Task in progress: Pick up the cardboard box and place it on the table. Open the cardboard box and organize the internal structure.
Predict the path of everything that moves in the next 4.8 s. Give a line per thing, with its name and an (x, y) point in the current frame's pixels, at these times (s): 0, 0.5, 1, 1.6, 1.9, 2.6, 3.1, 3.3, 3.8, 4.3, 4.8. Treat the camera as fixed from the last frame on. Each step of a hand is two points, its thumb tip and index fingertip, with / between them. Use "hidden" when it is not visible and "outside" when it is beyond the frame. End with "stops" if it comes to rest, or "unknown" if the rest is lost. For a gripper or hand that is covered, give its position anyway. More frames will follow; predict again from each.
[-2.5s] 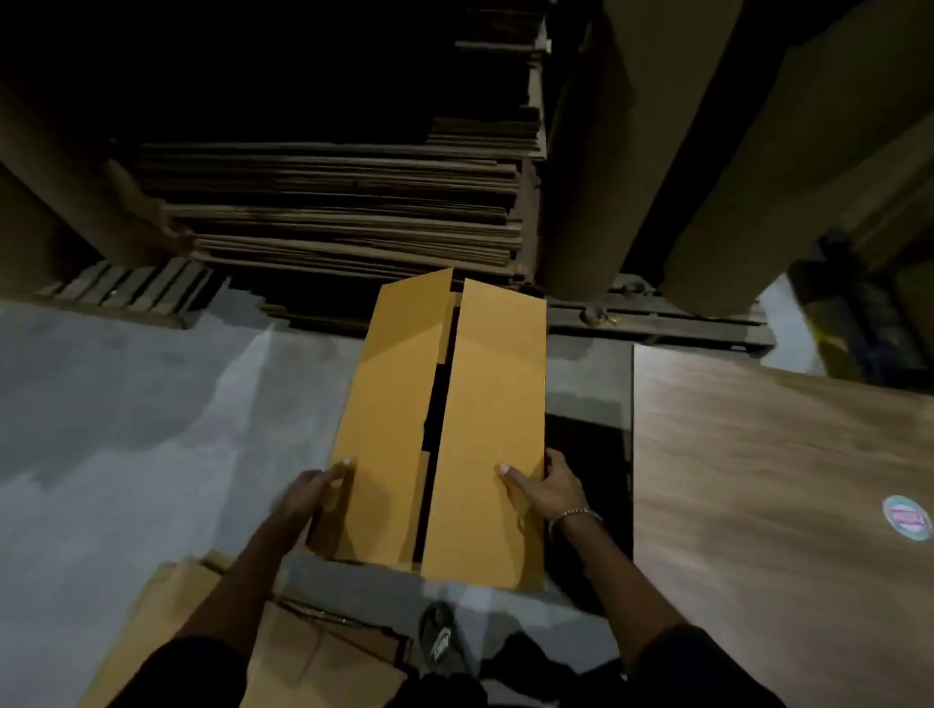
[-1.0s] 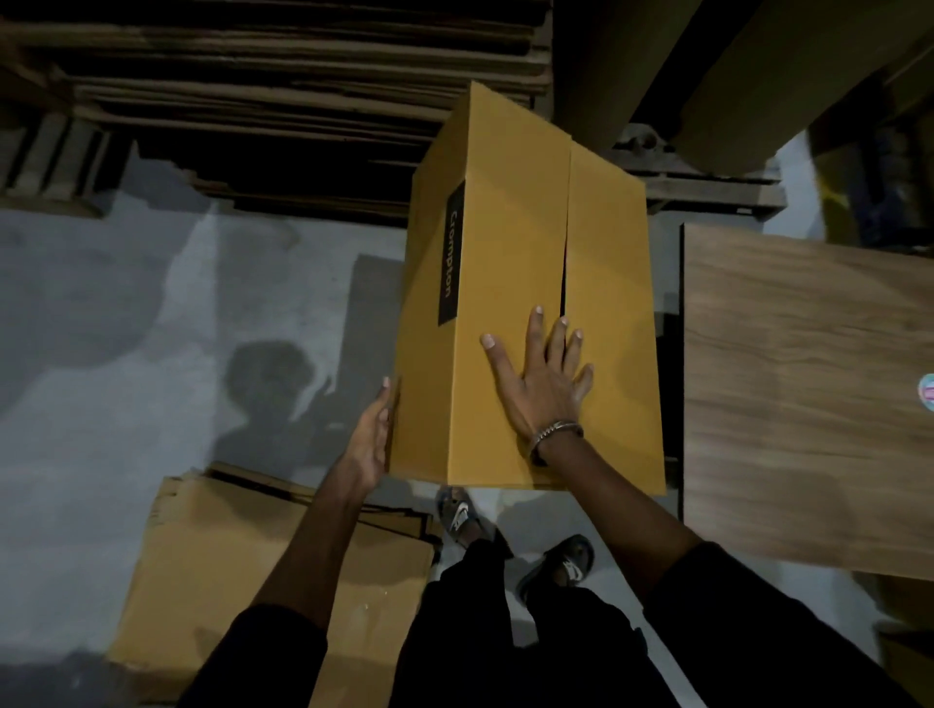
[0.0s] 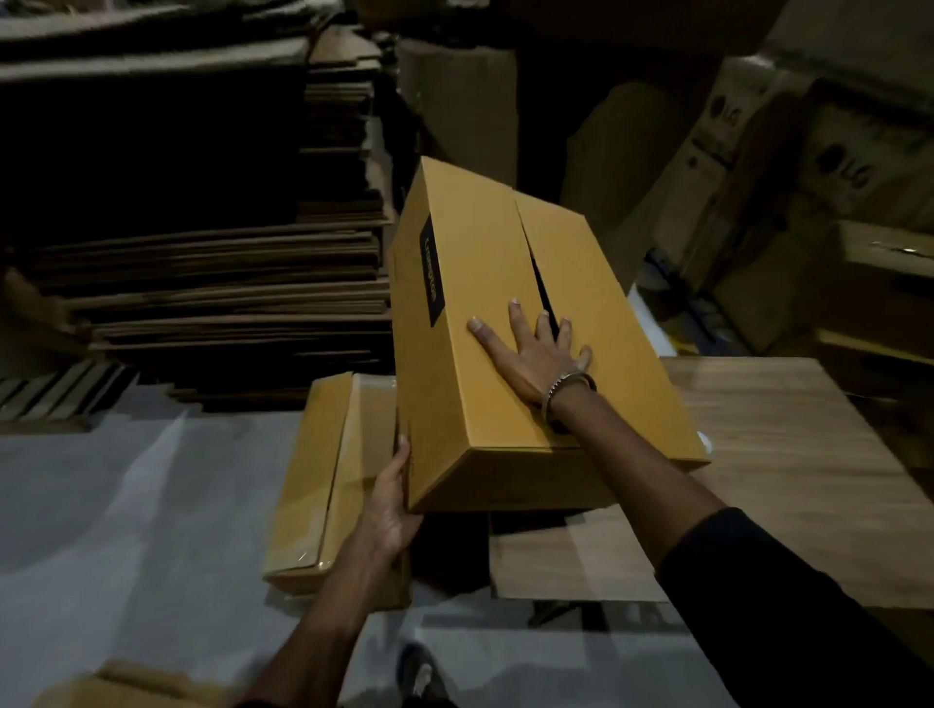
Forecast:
yellow cardboard box: (518, 343) (680, 389) (680, 390) (721, 380) (725, 383) (725, 390) (746, 392) (782, 388) (769, 380) (721, 389) (714, 387)
left hand: (416, 437)/(444, 443) (589, 452)/(598, 458) (603, 467)/(611, 476) (677, 435)/(621, 414) (772, 444)/(667, 410) (752, 440)/(660, 414) (767, 435)/(663, 412) (760, 409)/(681, 399) (606, 391)/(600, 387) (572, 445)/(532, 423) (633, 427)/(611, 447)
right hand: (483, 328)/(524, 301) (677, 351)/(701, 350) (638, 390)/(670, 371) (696, 405)/(694, 378) (731, 409)/(737, 385) (730, 418)/(759, 382) (795, 365)/(785, 363) (888, 340)/(875, 345) (925, 376)/(932, 358) (835, 409)/(847, 408) (831, 401)/(810, 417)

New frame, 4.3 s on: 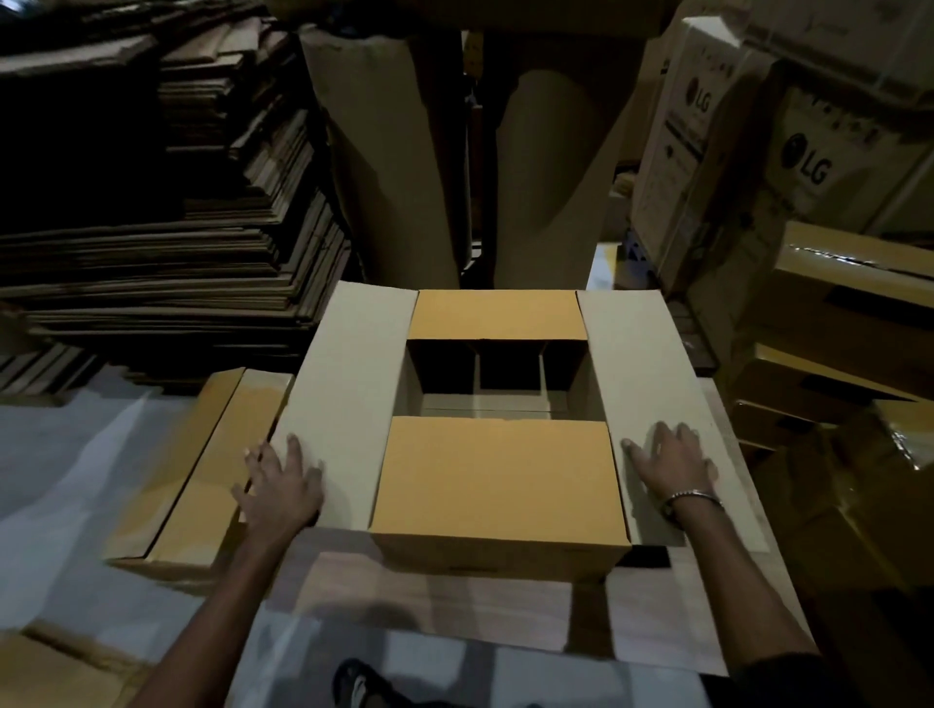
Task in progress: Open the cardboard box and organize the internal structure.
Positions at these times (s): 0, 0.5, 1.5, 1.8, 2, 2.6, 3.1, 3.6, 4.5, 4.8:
yellow cardboard box: (499, 416) (496, 413) (496, 419) (497, 424) (497, 425) (498, 409) (499, 414) (499, 414) (480, 460) (484, 460)
left hand: (317, 466)/(287, 440) (383, 452)/(385, 470) (407, 370)/(392, 371) (416, 358)/(408, 347) (411, 355)/(413, 350) (383, 412)/(388, 421) (407, 481)/(378, 466) (481, 432)/(462, 421) (455, 618)/(457, 585) (455, 570)/(452, 539)
right hand: (629, 445)/(652, 444) (615, 436)/(609, 451) (578, 375)/(596, 378) (571, 356)/(586, 351) (574, 357)/(587, 354) (607, 383)/(597, 400) (588, 482)/(621, 458) (527, 430)/(539, 428) (522, 627)/(531, 579) (514, 584)/(502, 535)

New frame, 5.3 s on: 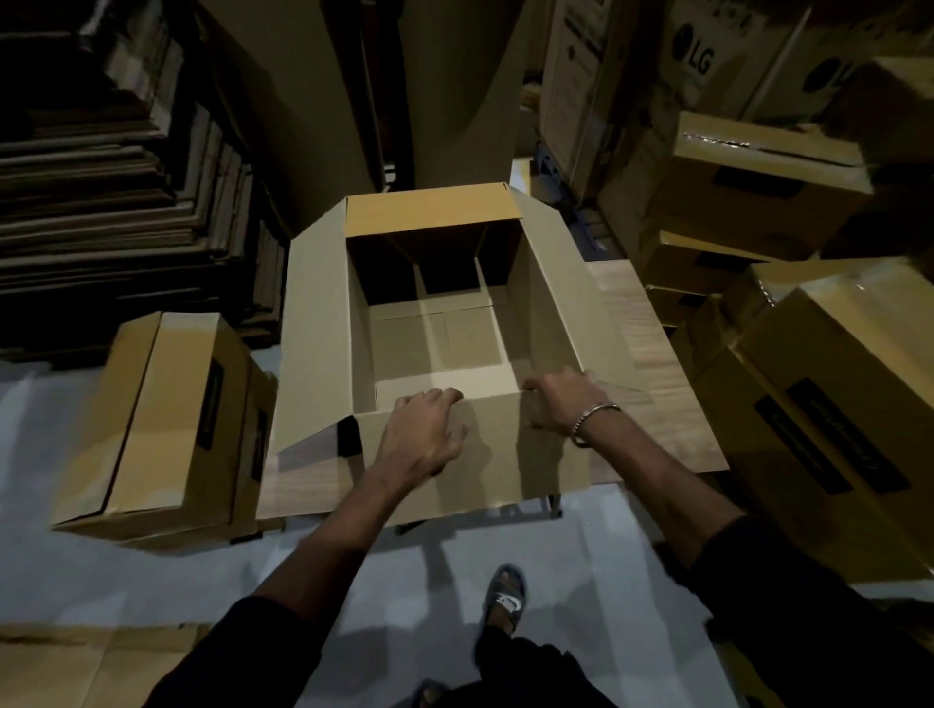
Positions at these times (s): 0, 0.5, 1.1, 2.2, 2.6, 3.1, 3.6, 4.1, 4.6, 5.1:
yellow cardboard box: (450, 324) (460, 317) (455, 314) (427, 259) (425, 267) (440, 274) (441, 276) (454, 298) (456, 310) (455, 313)
left hand: (468, 422)/(459, 398) (478, 412)/(468, 401) (420, 283)/(411, 271) (381, 208)/(377, 178) (372, 215)/(378, 196) (378, 203)/(374, 202) (372, 202)/(347, 196) (375, 347)/(343, 341) (374, 371)/(358, 366) (349, 391)/(372, 397)
right hand: (529, 420)/(530, 386) (539, 415)/(550, 391) (467, 275)/(472, 256) (437, 207)/(429, 171) (429, 196)/(430, 192) (484, 202)/(487, 191) (483, 205)/(487, 179) (513, 305)/(523, 284) (501, 343)/(505, 317) (333, 364)/(354, 351)

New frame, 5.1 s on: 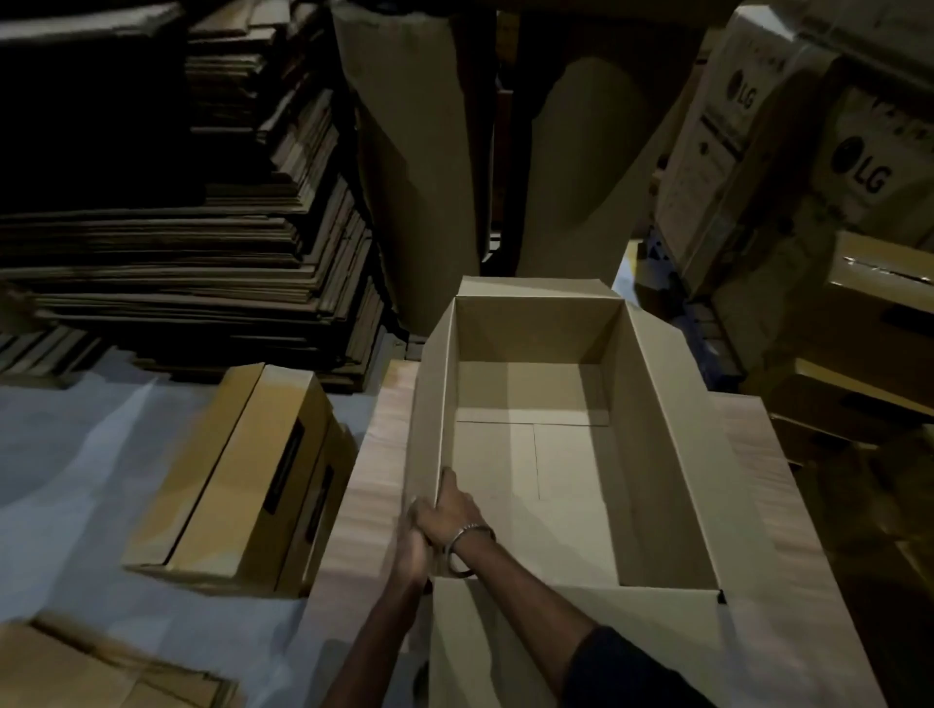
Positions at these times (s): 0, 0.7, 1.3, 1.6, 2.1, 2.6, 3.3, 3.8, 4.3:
yellow cardboard box: (552, 453) (561, 424) (591, 395) (681, 423) (677, 427) (621, 402) (541, 419) (550, 403) (656, 417)
left hand: (420, 516)/(443, 524) (454, 472)/(470, 499) (538, 410)/(498, 423) (628, 424)/(570, 426) (615, 426)/(573, 435) (551, 423)/(518, 430) (424, 451)/(438, 453) (489, 423)/(490, 428) (603, 430)/(554, 425)
right hand: (411, 501)/(434, 479) (467, 461)/(461, 435) (631, 420)/(611, 406) (718, 436)/(706, 431) (732, 417)/(712, 412) (707, 435)/(673, 463) (628, 474)/(639, 462) (631, 518)/(634, 510) (768, 405)/(751, 394)

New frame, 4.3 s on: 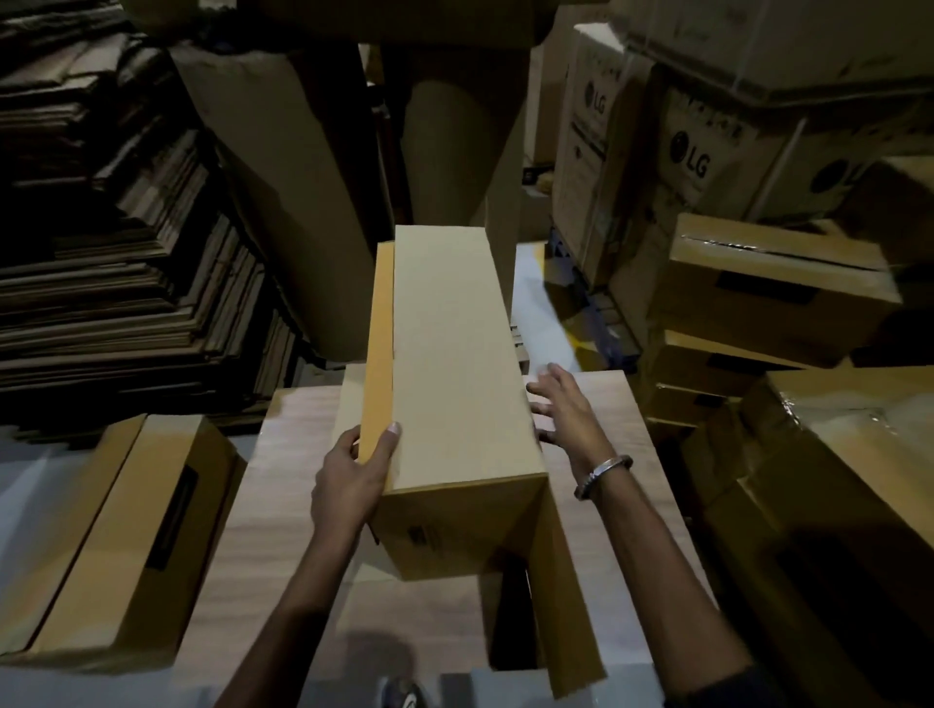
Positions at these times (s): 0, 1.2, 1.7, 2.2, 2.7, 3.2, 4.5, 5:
yellow cardboard box: (450, 401) (470, 416) (475, 439) (474, 447) (453, 449) (451, 438) (441, 434) (444, 425)
left hand: (393, 420)/(368, 424) (635, 500)/(577, 438) (621, 570)/(586, 497) (475, 515)/(481, 454) (313, 468)/(296, 418) (341, 488)/(325, 494) (363, 462)/(360, 440) (444, 460)/(453, 452)
right hand: (529, 375)/(533, 367) (616, 476)/(602, 487) (599, 479)/(615, 472) (519, 471)/(569, 436) (504, 468)/(566, 442) (420, 462)/(455, 429) (379, 354)/(397, 359) (469, 427)/(500, 382)

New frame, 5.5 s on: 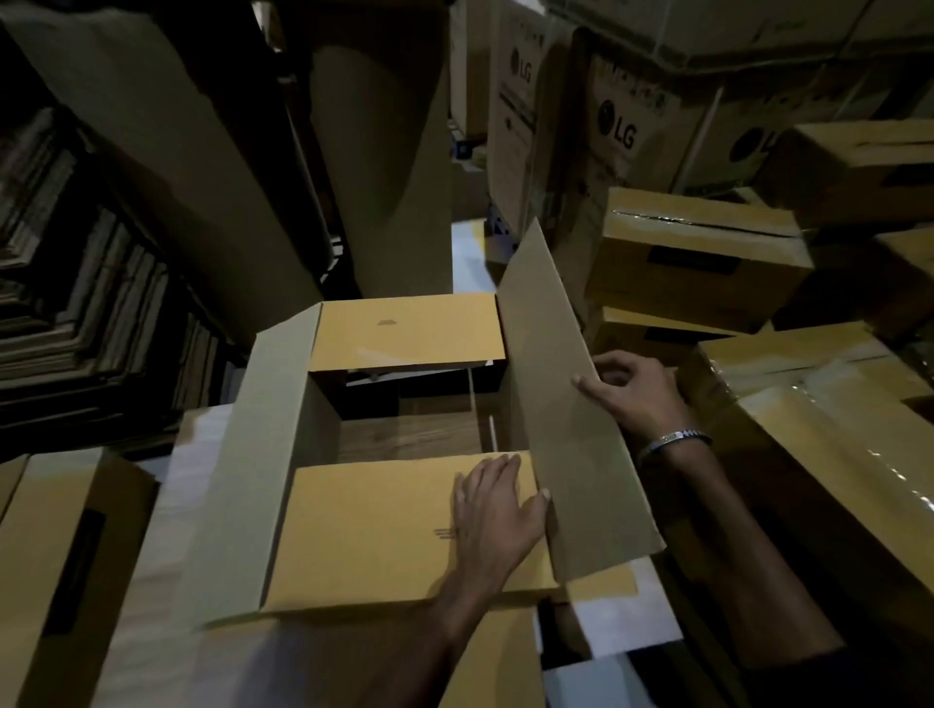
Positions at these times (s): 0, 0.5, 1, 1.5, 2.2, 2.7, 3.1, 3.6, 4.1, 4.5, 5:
yellow cardboard box: (416, 445) (429, 444) (417, 444) (410, 436) (410, 451) (349, 550) (360, 542) (382, 505) (395, 484) (403, 469) (414, 456)
left hand: (541, 488)/(520, 457) (566, 485)/(526, 461) (552, 500)/(534, 466) (546, 489)/(527, 463) (378, 493)/(348, 466) (289, 595)/(286, 609) outside/(314, 658) (361, 642)/(343, 612) (373, 646)/(360, 604) (378, 618)/(358, 598) (395, 497)/(392, 493)
right hand: (574, 375)/(586, 364) (576, 443)/(574, 441) (521, 428)/(535, 428) (505, 366)/(508, 360) (445, 447)/(461, 467) (438, 581)/(488, 644) outside/(443, 658) (394, 626)/(388, 600) (498, 638)/(495, 587) (511, 600)/(500, 582) (445, 482)/(457, 464)

